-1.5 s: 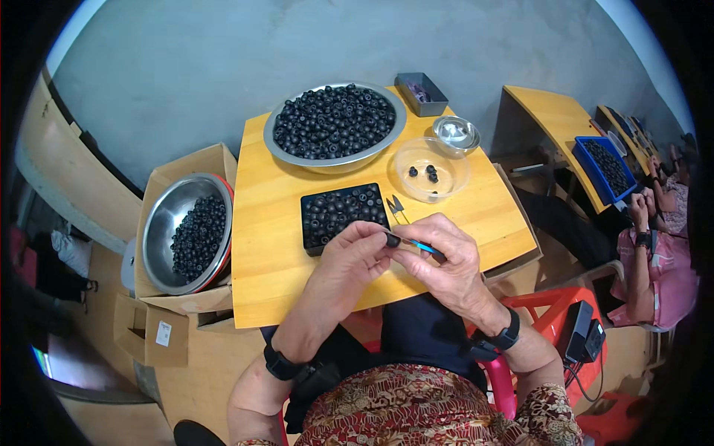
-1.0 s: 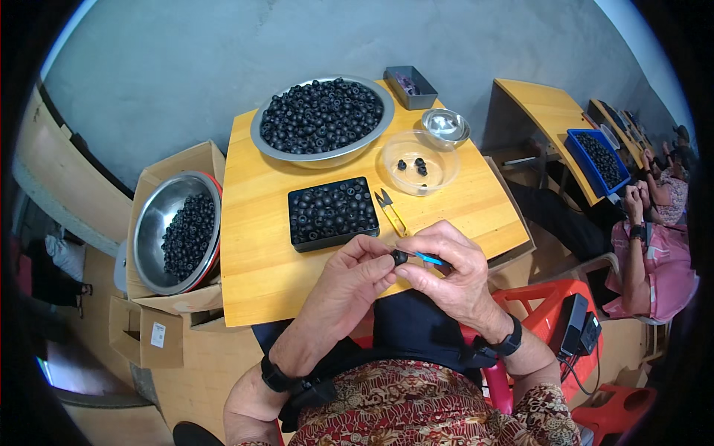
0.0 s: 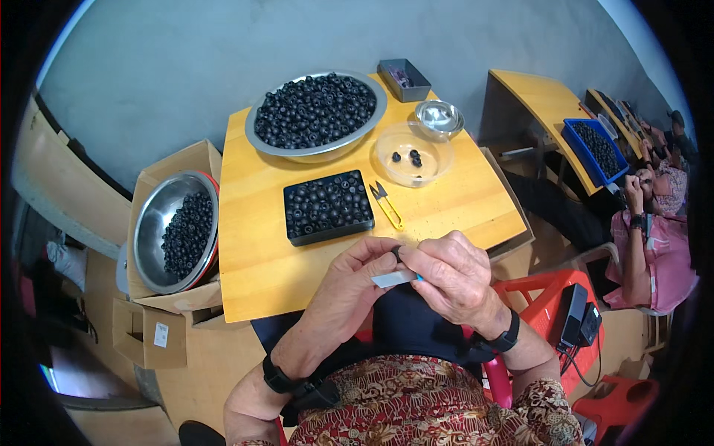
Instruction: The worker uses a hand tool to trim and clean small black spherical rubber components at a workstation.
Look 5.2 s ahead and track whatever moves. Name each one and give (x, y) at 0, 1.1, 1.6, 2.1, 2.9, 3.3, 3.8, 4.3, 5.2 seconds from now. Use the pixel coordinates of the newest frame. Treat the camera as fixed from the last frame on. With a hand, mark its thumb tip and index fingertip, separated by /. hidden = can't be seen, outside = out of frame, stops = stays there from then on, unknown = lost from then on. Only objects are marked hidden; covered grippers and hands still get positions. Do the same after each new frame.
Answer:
blue-handled trimming knife: (413, 275) (433, 279) (465, 280) (461, 289) (452, 305) (451, 297) (453, 303) (447, 292) (443, 295)
small black rubber ball: (398, 253) (419, 270) (433, 276) (438, 279) (436, 281) (437, 282) (434, 282) stops
left hand: (389, 257)/(397, 246) (408, 280)/(414, 263) (425, 282)/(430, 266) (430, 290)/(435, 271) (432, 292)/(438, 272) (430, 296)/(435, 274) (427, 292)/(433, 271) (424, 290)/(428, 274) (420, 290)/(426, 280)
right hand: (417, 276)/(410, 250) (445, 289)/(440, 266) (441, 291)/(452, 260) (445, 294)/(452, 269) (449, 305)/(448, 282) (444, 299)/(446, 273) (445, 309)/(451, 280) (445, 299)/(452, 272) (448, 295)/(446, 273)

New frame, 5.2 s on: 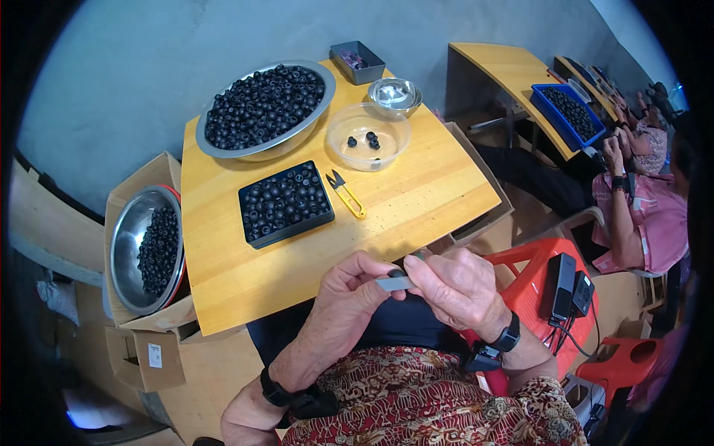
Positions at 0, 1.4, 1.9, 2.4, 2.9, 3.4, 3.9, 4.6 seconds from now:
blue-handled trimming knife: (412, 283) (411, 293) (423, 269) (424, 272) (421, 271) (426, 261) (409, 271) (413, 245)
left hand: (384, 282)/(390, 269) (384, 279)/(384, 269) (388, 276)/(392, 260) (390, 275)/(393, 265) (394, 281)/(390, 264) (391, 276)/(387, 260) (390, 268)/(385, 256) (396, 284)/(392, 268)
right hand: (420, 282)/(411, 261) (409, 289)/(403, 268) (407, 285)/(407, 252) (406, 286)/(406, 263) (406, 280)/(406, 257) (414, 275)/(412, 248) (423, 277)/(413, 249) (429, 258)/(419, 233)

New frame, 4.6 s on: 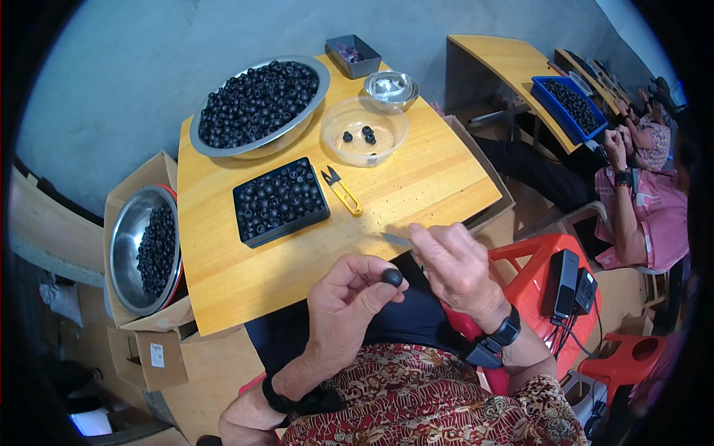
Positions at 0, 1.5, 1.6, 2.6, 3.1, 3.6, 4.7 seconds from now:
blue-handled trimming knife: (411, 243) (410, 274) (410, 273) (408, 276) (409, 276) (426, 271) (412, 277)
small black rubber ball: (392, 278) (390, 267) (389, 265) (387, 267) (386, 270) (384, 269) (381, 267)
left hand: (391, 284)/(387, 267) (388, 279)/(385, 260) (386, 277)/(385, 260) (377, 274)/(384, 260) (376, 277)/(385, 262) (376, 271)/(385, 260) (379, 267)/(388, 258)
right hand: (428, 256)/(417, 230) (412, 274)/(407, 251) (412, 273)/(409, 248) (420, 275)/(406, 249) (420, 277)/(405, 249) (408, 271)/(410, 244) (405, 279)/(398, 258)

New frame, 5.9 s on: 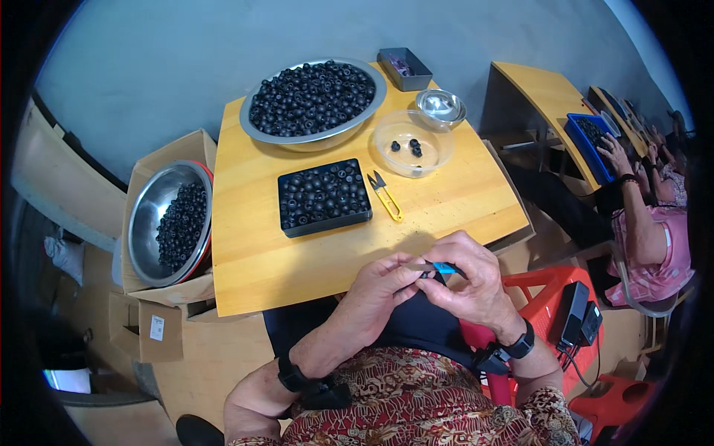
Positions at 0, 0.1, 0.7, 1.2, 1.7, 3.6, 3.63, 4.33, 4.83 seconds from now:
blue-handled trimming knife: (436, 268) (438, 249) (435, 152) (437, 186) (427, 242) (442, 295) (444, 296) (445, 305) (447, 279)
small black rubber ball: (428, 272) (424, 250) (423, 150) stops
small black rubber ball: hidden hidden hidden hidden (399, 241) (423, 273) stops
left hand: (417, 269)/(425, 264) (410, 257)/(419, 251) (329, 199)/(330, 187) (334, 199)/(334, 190) (381, 237)/(392, 230) (421, 277)/(424, 261) (423, 277)/(425, 260) (422, 277)/(426, 261) (414, 279)/(419, 262)
right hand: (425, 280)/(429, 258) (428, 258)/(433, 236) (426, 154)/(433, 139) (430, 190)/(431, 181) (405, 255)/(412, 227) (441, 296)/(432, 265) (442, 297)/(434, 267) (441, 297)/(438, 272) (450, 283)/(450, 257)

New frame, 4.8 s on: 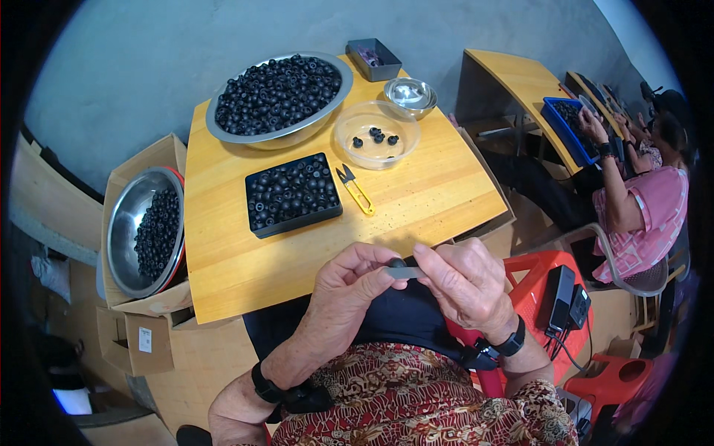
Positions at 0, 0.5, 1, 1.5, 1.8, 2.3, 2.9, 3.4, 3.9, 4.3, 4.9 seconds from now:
blue-handled trimming knife: (422, 272) (422, 273) (414, 278) (452, 237) (418, 276) (410, 272) (406, 265) (399, 260) (395, 143) (387, 136) (384, 159)
small black rubber ball: (396, 265) (396, 267) (397, 271) (396, 277) (394, 265) (393, 261) (394, 260) (391, 262) (378, 141) (373, 143) (366, 145)
left hand: (386, 274)/(391, 256) (385, 275)/(389, 264) (385, 278)/(392, 267) (388, 278)/(385, 274) (381, 272)/(386, 263) (381, 266)/(384, 254) (383, 267)/(387, 253) (377, 263)/(383, 253) (265, 184)/(269, 177) (279, 194)/(274, 182) (275, 188)/(276, 178)
right hand: (426, 276)/(422, 249) (428, 274)/(421, 250) (424, 282)/(413, 255) (443, 245)/(449, 220) (405, 280)/(404, 251) (404, 277)/(399, 255) (395, 277)/(395, 251) (390, 273)/(389, 250) (385, 152)/(392, 136) (379, 142)/(388, 132) (373, 164)/(373, 154)

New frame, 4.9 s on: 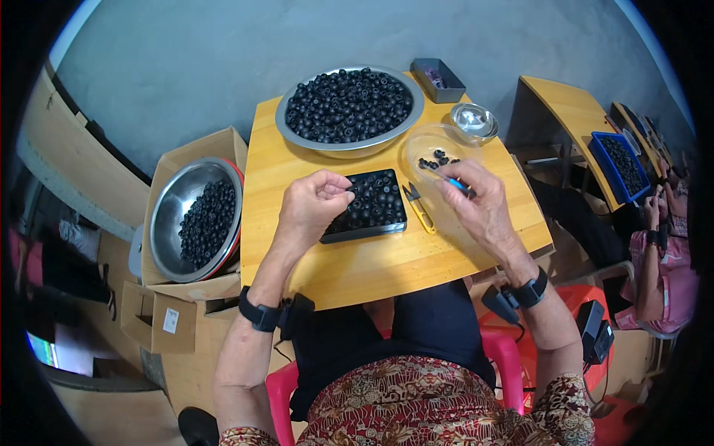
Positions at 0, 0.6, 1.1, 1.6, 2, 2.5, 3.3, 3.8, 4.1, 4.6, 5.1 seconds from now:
blue-handled trimming knife: (453, 183) (446, 264) (455, 281) (463, 300) (463, 296) (475, 282) (460, 293) (489, 276) (462, 298) (462, 297) (464, 283)
small black rubber ball: hidden (421, 264) (434, 278) (447, 280) (443, 276) (442, 279) (448, 284) (445, 286) (447, 284) stops
left hand: (344, 196)/(345, 187) (418, 269)/(412, 246) (425, 281)/(430, 264) (438, 279)/(447, 267) (439, 280)/(444, 268) (434, 285)/(436, 272) (437, 292)/(439, 278) (434, 293)/(438, 283) (432, 287)/(435, 279) (436, 287)/(440, 274) (432, 286)/(437, 269)
right hand: (442, 186)/(442, 176) (428, 275)/(427, 261) (439, 291)/(440, 268) (452, 298)/(456, 274) (459, 295)/(458, 273) (471, 294)/(479, 263) (472, 301)/(467, 276) (467, 286)/(479, 257) (455, 300)/(457, 277) (456, 297)/(457, 275) (450, 297)/(456, 271)

